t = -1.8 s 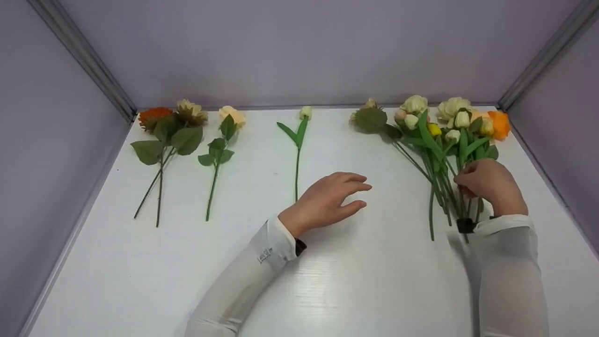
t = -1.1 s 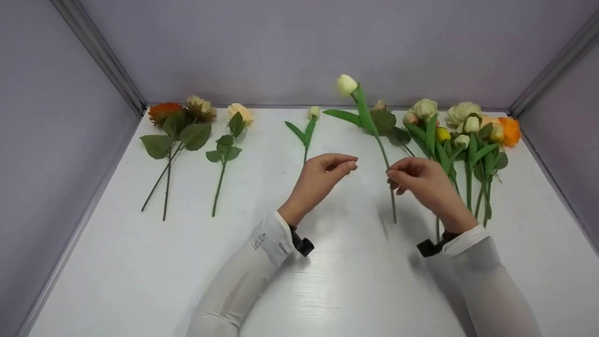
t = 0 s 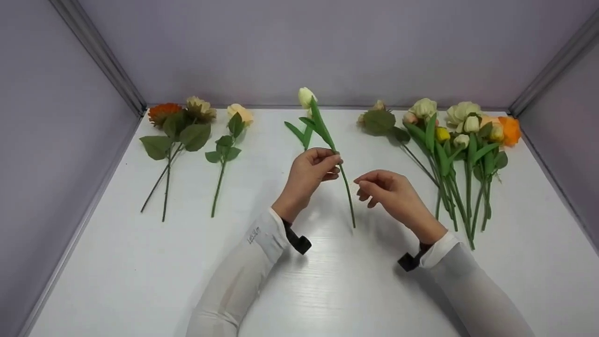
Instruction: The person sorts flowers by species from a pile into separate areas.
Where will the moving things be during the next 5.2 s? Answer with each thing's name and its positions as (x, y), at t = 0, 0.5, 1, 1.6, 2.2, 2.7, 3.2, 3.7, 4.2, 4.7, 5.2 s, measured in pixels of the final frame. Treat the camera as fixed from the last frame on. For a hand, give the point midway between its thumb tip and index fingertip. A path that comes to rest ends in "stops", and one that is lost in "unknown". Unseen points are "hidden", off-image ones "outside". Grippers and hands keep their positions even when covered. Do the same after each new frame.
white tulip: (336, 154) (307, 144) (308, 150) (309, 153) stops
pink-tinged cream tulip: (443, 182) (443, 182) (443, 182) (443, 182) (443, 182) (443, 182) (445, 184) (448, 184) (449, 172) (381, 148) (350, 165)
left hand: (339, 156) (310, 140) (310, 143) (311, 150) (314, 143) (369, 185) (372, 203) (371, 206) (370, 202) (356, 165) (353, 171)
right hand: (358, 183) (358, 181) (359, 181) (358, 183) (370, 178) (443, 173) (438, 203) (446, 196) (444, 180) (374, 179) (348, 197)

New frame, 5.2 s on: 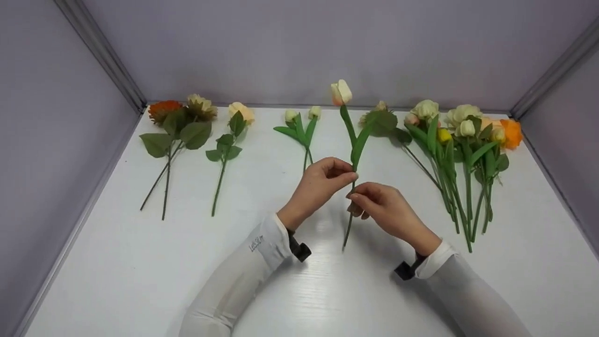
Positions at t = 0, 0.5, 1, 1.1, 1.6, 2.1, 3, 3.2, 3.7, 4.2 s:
pink-tinged cream tulip: (355, 167) (347, 163) (311, 142) (314, 145) (314, 154) stops
left hand: (355, 172) (347, 167) (315, 142) (317, 144) (317, 152) (315, 150) (388, 198) (393, 206) (386, 210) (385, 212)
right hand: (350, 198) (350, 193) (359, 181) (360, 180) (362, 180) (363, 180) (443, 175) (443, 181) (444, 184) (456, 183)

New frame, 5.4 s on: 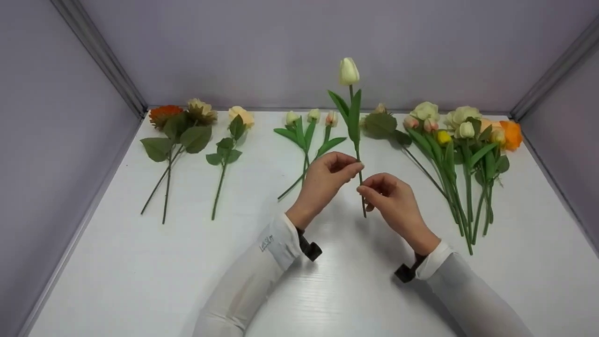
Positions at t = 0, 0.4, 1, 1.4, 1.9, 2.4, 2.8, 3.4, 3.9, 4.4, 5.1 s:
white tulip: (357, 140) (356, 143) (315, 127) (309, 144) (308, 152) stops
pale yellow tulip: (490, 172) (490, 172) (490, 172) (490, 172) (490, 172) (490, 172) (490, 172) (490, 172) (495, 177) (509, 168) (415, 142)
left hand: (361, 164) (360, 166) (318, 137) (312, 148) (312, 155) (312, 152) (358, 169) (414, 233) (407, 233) (404, 229) (382, 192)
right hand: (360, 186) (357, 189) (369, 176) (367, 177) (368, 177) (367, 178) (404, 170) (487, 191) (483, 200) (492, 184) (403, 159)

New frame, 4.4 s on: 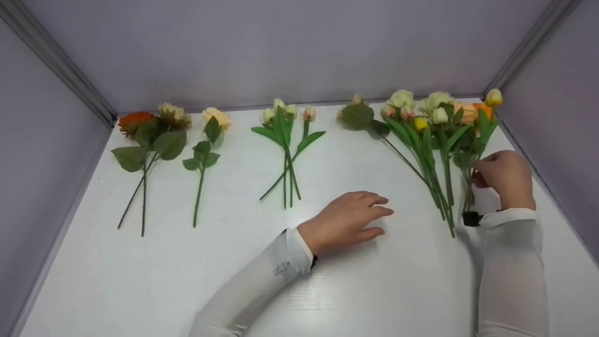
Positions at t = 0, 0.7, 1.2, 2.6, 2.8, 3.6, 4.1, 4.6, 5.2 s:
pale yellow tulip: (478, 153) (387, 133) (369, 143) (280, 149) (282, 151) stops
left hand: (387, 219) (363, 184) (362, 189) (271, 174) (275, 176) (275, 166) (354, 190) (413, 210) (419, 219)
right hand: (469, 166) (381, 150) (365, 159) (357, 165) (357, 165) (361, 164) (417, 150) (451, 166) (446, 179)

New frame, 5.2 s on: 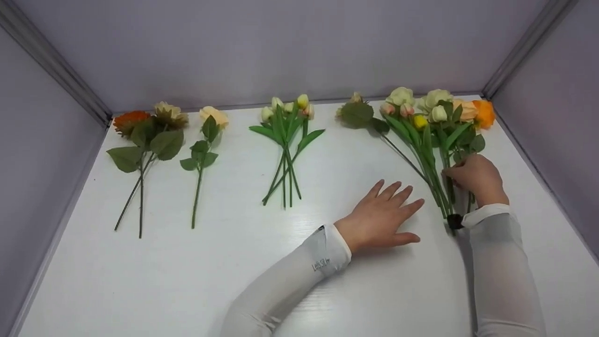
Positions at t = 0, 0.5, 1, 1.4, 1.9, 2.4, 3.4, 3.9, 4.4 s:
white tulip: (446, 158) (449, 157) (454, 137) (417, 129) (350, 145) (348, 150) (301, 149) (289, 149) (292, 149)
left hand: (420, 218) (414, 211) (397, 198) (385, 188) (346, 191) (344, 191) (303, 177) (293, 165) (295, 164)
right hand: (446, 177) (450, 177) (446, 152) (407, 141) (345, 161) stops

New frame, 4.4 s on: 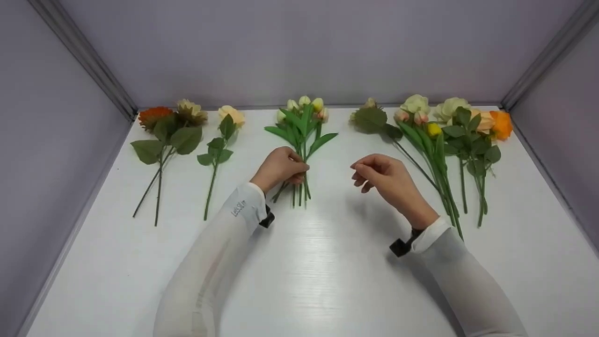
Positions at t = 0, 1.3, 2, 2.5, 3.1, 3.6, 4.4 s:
bright yellow tulip: (446, 183) (446, 183) (446, 182) (452, 180) (443, 148) (380, 133) (373, 138)
left hand: (307, 164) (401, 220) (408, 230) (406, 228) (393, 205) (366, 185) (367, 180)
right hand: (354, 167) (446, 155) (445, 185) (451, 183) (438, 155) (375, 146) (370, 150)

